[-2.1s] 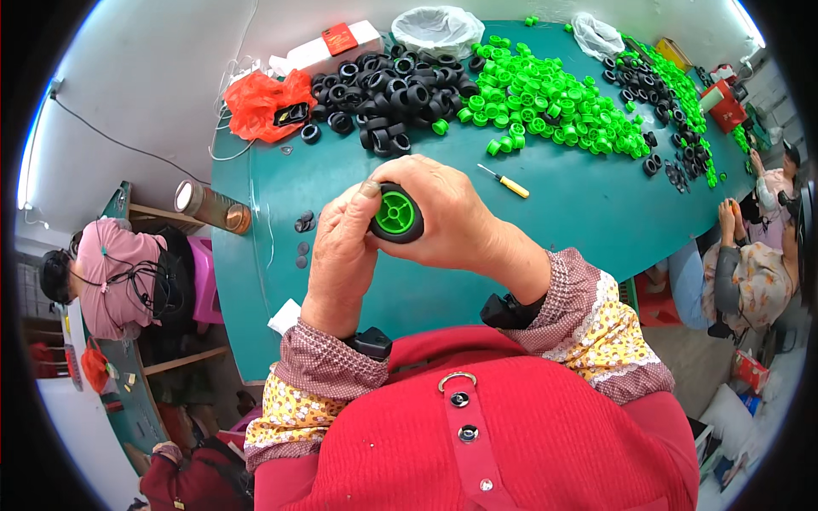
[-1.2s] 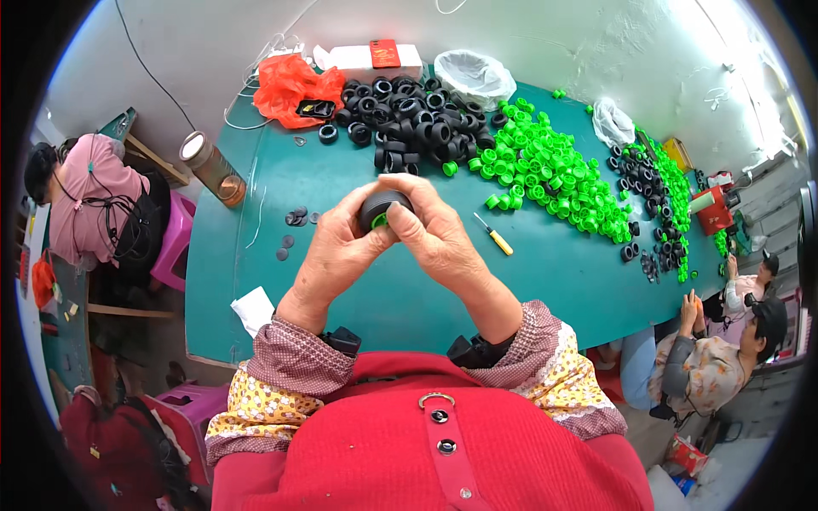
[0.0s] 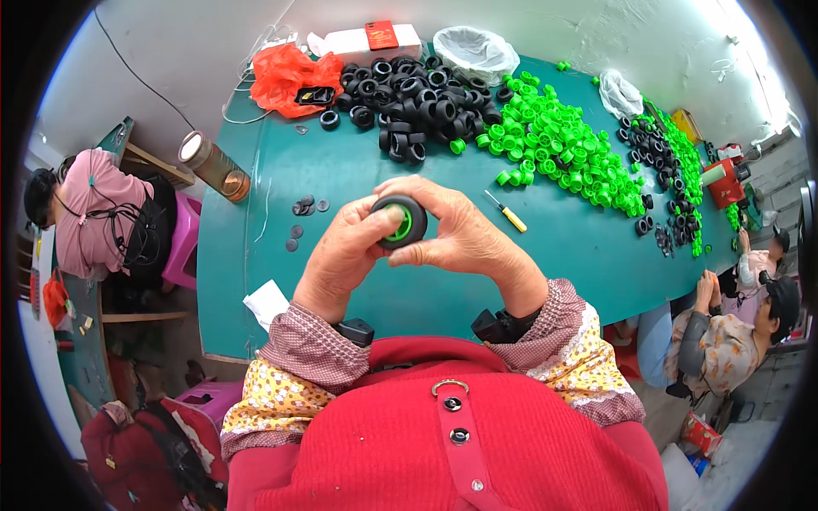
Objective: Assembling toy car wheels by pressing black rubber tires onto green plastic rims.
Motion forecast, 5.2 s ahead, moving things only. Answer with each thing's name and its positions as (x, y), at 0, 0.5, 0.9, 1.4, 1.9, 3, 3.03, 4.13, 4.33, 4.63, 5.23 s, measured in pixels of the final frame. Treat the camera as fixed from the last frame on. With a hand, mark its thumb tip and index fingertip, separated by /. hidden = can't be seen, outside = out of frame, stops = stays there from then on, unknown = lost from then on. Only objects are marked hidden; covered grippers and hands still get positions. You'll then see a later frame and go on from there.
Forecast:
black toy wheel with green rim: (399, 221) (393, 204) (396, 208) (400, 212) (398, 210) (407, 231) (403, 224) (405, 208) (410, 213) (404, 225) (407, 235)
left hand: (392, 209)/(414, 209) (408, 206)/(411, 197) (414, 222)/(412, 207) (415, 223)/(412, 206) (391, 206)/(410, 205) (403, 221)/(421, 217) (401, 220)/(418, 217) (414, 218)/(420, 214) (407, 217)/(422, 212) (403, 206)/(416, 202) (418, 237)/(426, 231)
right hand: (391, 259)/(383, 191) (410, 195)/(402, 185) (400, 198)/(395, 184) (400, 193)/(385, 195) (395, 253)/(396, 182) (409, 260)/(403, 201) (408, 257)/(404, 201) (416, 210)/(402, 180) (401, 254)/(401, 185) (388, 253)/(394, 204) (395, 271)/(394, 223)

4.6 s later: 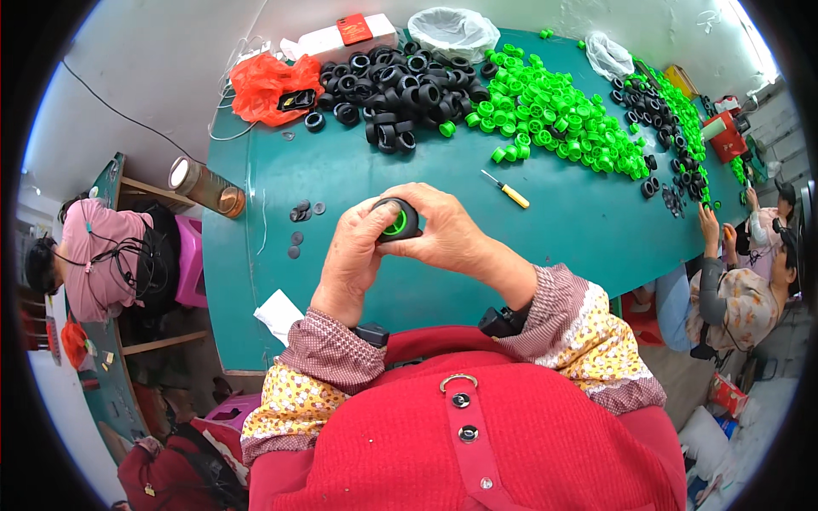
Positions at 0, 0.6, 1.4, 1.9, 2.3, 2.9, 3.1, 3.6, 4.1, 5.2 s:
black toy wheel with green rim: (396, 220) (401, 230) (398, 206) (397, 232) (401, 227) (372, 224) (374, 231) (374, 237) (399, 222) (391, 224)
left hand: (392, 201)/(405, 195) (411, 230)/(421, 222) (376, 210)/(403, 197) (391, 209)/(410, 202) (352, 207)/(399, 195) (328, 183)/(386, 190) (330, 174)/(393, 192) (360, 191)/(379, 204) (374, 195)/(412, 205) (360, 180)/(387, 184)
right hand: (384, 250)/(383, 200) (394, 268)/(387, 219) (385, 250)/(387, 172) (390, 263)/(376, 206) (388, 276)/(368, 210) (381, 255)/(366, 192) (384, 256)/(364, 200) (379, 264)/(366, 194) (410, 253)/(387, 189) (396, 247)/(382, 184)

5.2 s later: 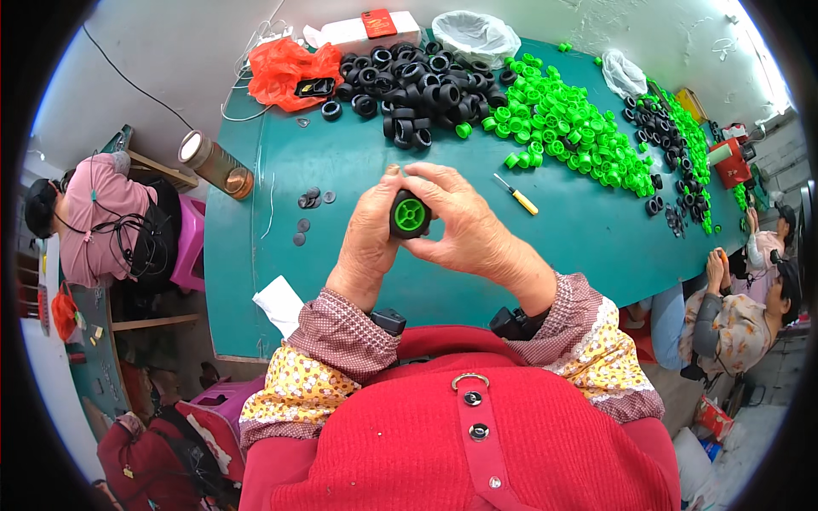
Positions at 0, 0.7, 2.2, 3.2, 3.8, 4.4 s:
black toy wheel with green rim: (409, 215) (408, 208) (417, 210) (419, 218) (418, 213) (451, 234)
left hand: (382, 168)/(407, 175) (373, 164)/(421, 170) (384, 167)/(423, 172) (386, 169)/(428, 180) (390, 166)/(429, 183) (445, 238)/(449, 241)
right hand: (412, 239)/(406, 173) (415, 239)/(407, 186) (415, 236)/(413, 176) (420, 249)/(409, 195) (422, 241)/(420, 187) (455, 256)/(457, 220)

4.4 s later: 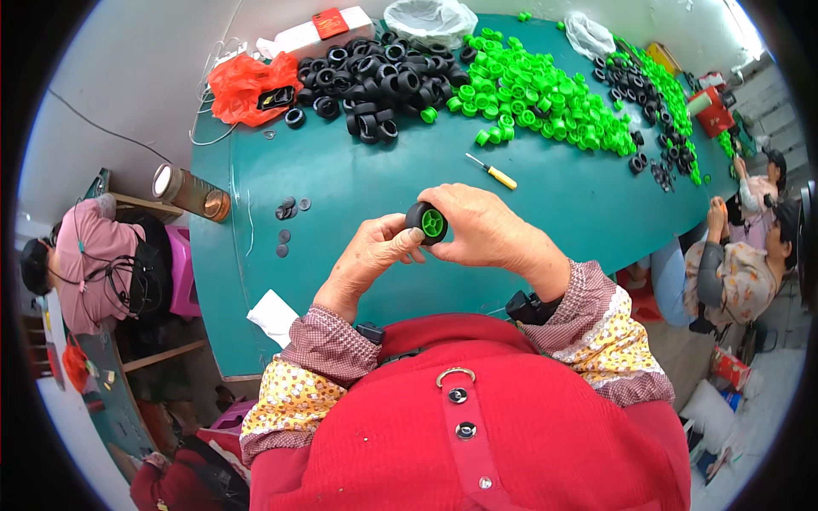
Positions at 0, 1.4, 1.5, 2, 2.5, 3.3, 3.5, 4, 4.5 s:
black toy wheel with green rim: (427, 224) (417, 227) (417, 232) (421, 240) (471, 200) (473, 223) (478, 232) (479, 258) (607, 314)
left hand: (420, 229)/(427, 231) (379, 207)/(412, 226) (382, 216)/(412, 235) (425, 237)/(426, 224) (421, 230)/(419, 216) (450, 217)/(459, 211) (485, 226)/(484, 216) (493, 253)/(492, 250) (349, 248)/(345, 252)
right hand: (434, 245)/(431, 208) (415, 266)/(412, 208) (413, 268)/(412, 211) (416, 265)/(420, 214) (500, 182)/(445, 213) (459, 253)/(478, 205) (465, 260)/(485, 211) (473, 275)/(497, 235) (593, 322)/(619, 307)

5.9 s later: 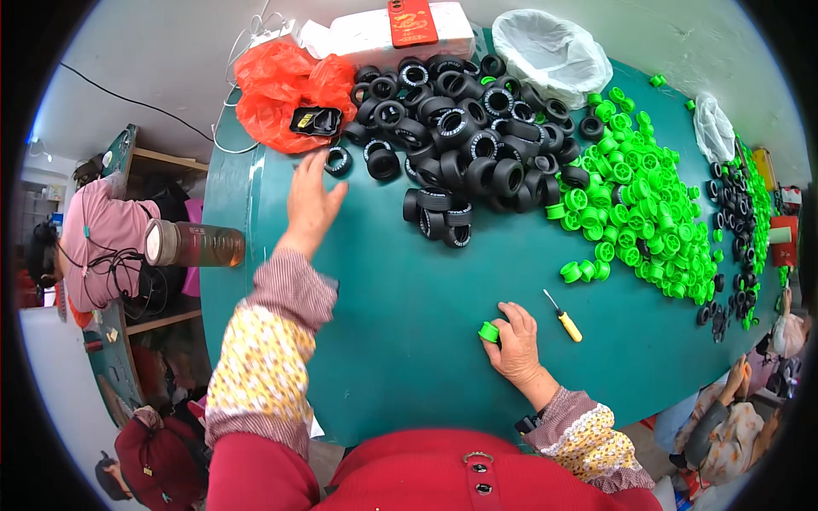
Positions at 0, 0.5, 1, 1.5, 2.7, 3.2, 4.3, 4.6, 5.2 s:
green plastic rim: (489, 332) (495, 335) (487, 479) outside outside outside outside outside outside
black rubber tire: (337, 161) (385, 243) (439, 435) (464, 478) outside outside outside outside (462, 509)
left hand: (345, 184)/(327, 155) (377, 238)/(383, 221) (424, 434)/(451, 394) (447, 479)/(488, 443) outside/(496, 497) outside/(490, 498) outside/(506, 496) (476, 492)/(484, 471) (486, 496)/(491, 487)
right hand: (488, 338)/(496, 324) (491, 334)/(500, 319) (482, 446)/(476, 418) (483, 493)/(500, 490) outside/(490, 489) outside/(464, 502) outside outside/(455, 507) outside/(458, 488)

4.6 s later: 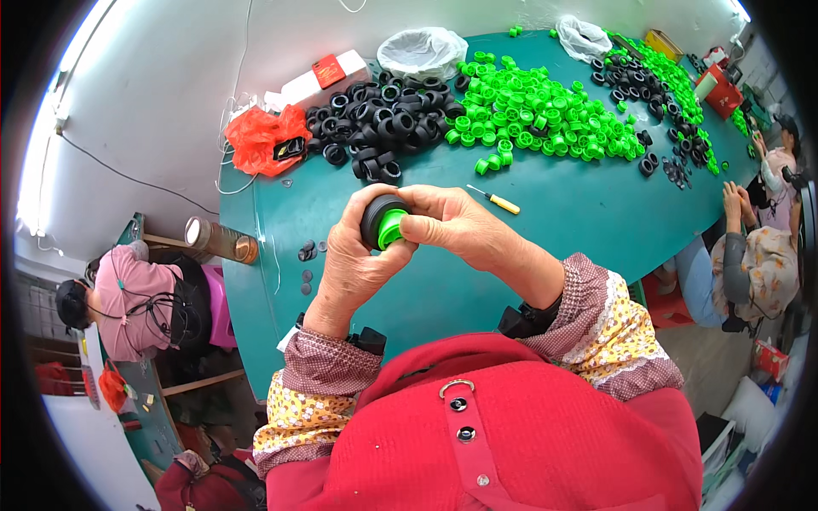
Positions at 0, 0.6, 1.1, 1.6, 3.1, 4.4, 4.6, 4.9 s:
green plastic rim: (394, 229) (397, 227) (396, 219) (410, 224) (419, 246) (398, 257) (371, 227) (377, 251)
black rubber tire: (385, 221) (390, 222) (390, 212) (407, 217) (412, 239) (392, 251) (368, 220) (375, 235)
left hand: (412, 237)/(392, 193) (416, 230)/(394, 189) (399, 227)/(383, 188) (411, 218)/(404, 196) (420, 260)/(409, 243) (409, 268)/(405, 220) (384, 236)/(380, 196) (392, 256)/(384, 222)
right hand: (400, 221)/(379, 214) (398, 214)/(379, 205) (401, 218)/(396, 200) (414, 216)/(404, 203) (421, 247)/(409, 225) (407, 255)/(394, 230) (379, 225)/(370, 202) (376, 248)/(363, 214)

